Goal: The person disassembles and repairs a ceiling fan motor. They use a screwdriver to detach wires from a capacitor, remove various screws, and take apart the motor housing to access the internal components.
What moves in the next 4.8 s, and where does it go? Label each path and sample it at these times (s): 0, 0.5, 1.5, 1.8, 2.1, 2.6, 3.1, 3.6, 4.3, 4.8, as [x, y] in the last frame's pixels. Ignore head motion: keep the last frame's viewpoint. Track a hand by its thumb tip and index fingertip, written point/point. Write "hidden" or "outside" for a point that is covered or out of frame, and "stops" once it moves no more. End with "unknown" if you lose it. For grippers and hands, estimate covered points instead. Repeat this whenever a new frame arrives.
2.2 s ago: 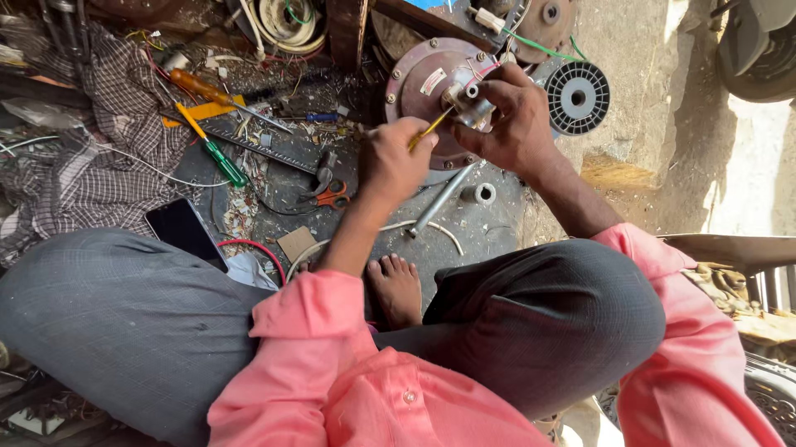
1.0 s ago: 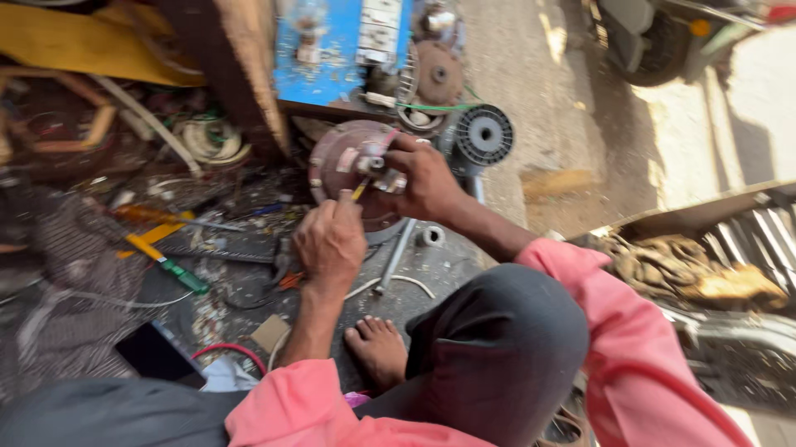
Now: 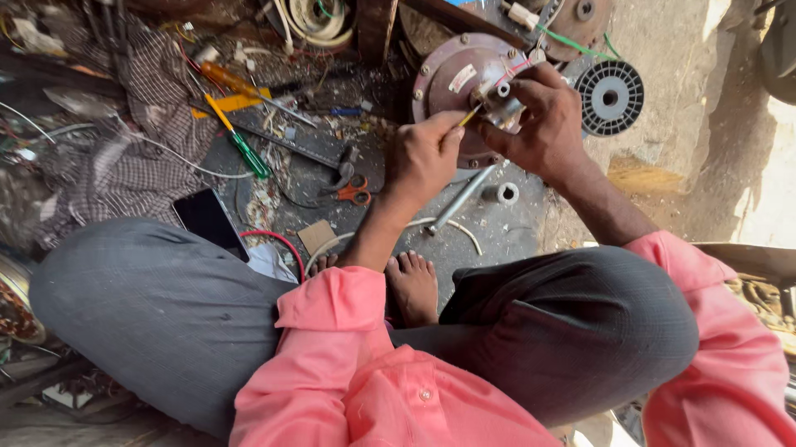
small yellow screwdriver: [465, 120] [455, 140] [479, 118] [481, 111] [460, 135] [432, 106] [414, 102] [416, 105] [453, 144] [486, 133]
maroon ceiling fan motor with capacitor: [473, 97] [472, 99] [483, 115] [470, 120] [475, 103] [474, 106] [484, 103] [489, 100] stops
thin red and white capacitor wires: [517, 67] [517, 67] [517, 67] [517, 67] [517, 67] [470, 75] [467, 120] [471, 119] [481, 120] [477, 110]
left hand: [458, 131]/[462, 119] [456, 132]/[464, 134] [467, 125]/[470, 125] [476, 126]/[471, 117] [471, 136]/[460, 115] [439, 116]/[433, 111] [423, 113]/[422, 110] [430, 116]/[431, 98] [487, 137]/[485, 132] [504, 143]/[507, 133]
right hand: [480, 126]/[495, 96] [482, 127]/[496, 96] [478, 128]/[495, 93] [472, 123]/[494, 98] [480, 128]/[495, 96] [497, 124]/[510, 81] [506, 123]/[481, 59] [469, 167]/[461, 143] [489, 155]/[492, 138] [533, 136]/[526, 137]

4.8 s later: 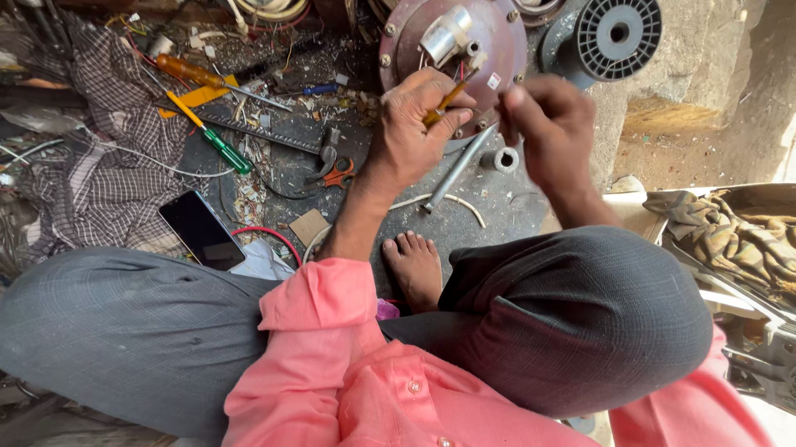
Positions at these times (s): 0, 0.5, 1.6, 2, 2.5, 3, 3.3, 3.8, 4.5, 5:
small yellow screwdriver: [445, 102] [407, 101] [461, 125] [456, 103] [428, 99] [463, 111] [466, 106] [468, 115] [466, 112] [469, 119]
thin red and white capacitor wires: [435, 75] [437, 79] [453, 79] [466, 81] [453, 102] [463, 77] [461, 75] [459, 75] stops
left hand: [468, 110]/[468, 98] [447, 113]/[446, 97] [454, 115]/[467, 106] [468, 101]/[469, 89] [452, 101]/[455, 73] [479, 120]/[481, 93] [477, 118]/[477, 100] [476, 118]/[479, 104] [476, 114]/[472, 107] [466, 112]/[470, 108]
right hand: [502, 96]/[495, 98] [450, 97]/[447, 86] [487, 78]/[487, 91] [496, 83]/[491, 93] [472, 115]/[470, 106] [488, 129]/[488, 124] [485, 114]/[495, 110] [488, 113]/[502, 117] [488, 119]/[496, 102] [492, 120]/[500, 111]

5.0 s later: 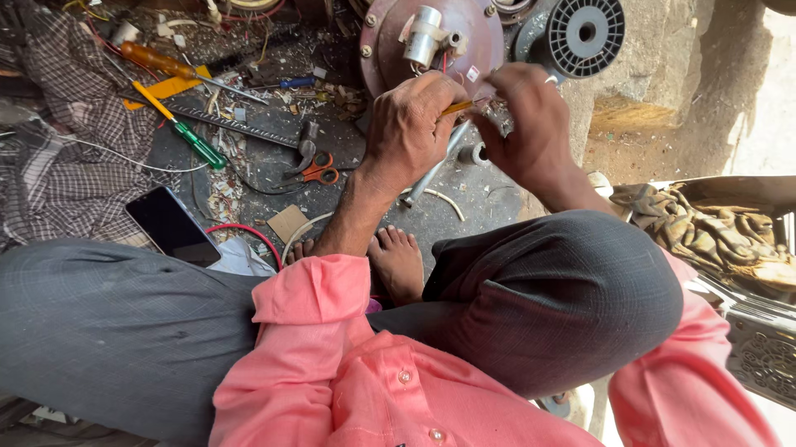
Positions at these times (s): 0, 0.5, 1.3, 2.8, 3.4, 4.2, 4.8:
small yellow screwdriver: [456, 108] [453, 103] [344, 75] [415, 114] [448, 109] [450, 109] [455, 118]
left hand: [453, 101]/[457, 97] [450, 100]/[453, 95] [382, 57]/[375, 35] [445, 110]/[449, 102] [462, 97]/[461, 87] [456, 101]/[459, 95] [454, 109]/[461, 97]
right hand: [478, 109]/[485, 100] [463, 108]/[478, 92] [469, 71]/[475, 61] [493, 82]/[485, 92] [476, 110]/[477, 107] [466, 104]/[478, 95] [475, 100]/[473, 113]

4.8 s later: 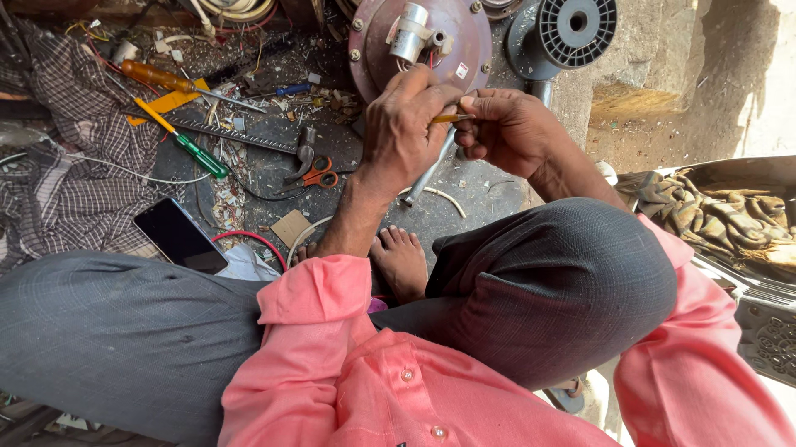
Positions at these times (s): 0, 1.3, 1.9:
right hand: [466, 100]/[465, 113] [459, 100]/[465, 92] [454, 112]/[464, 93]

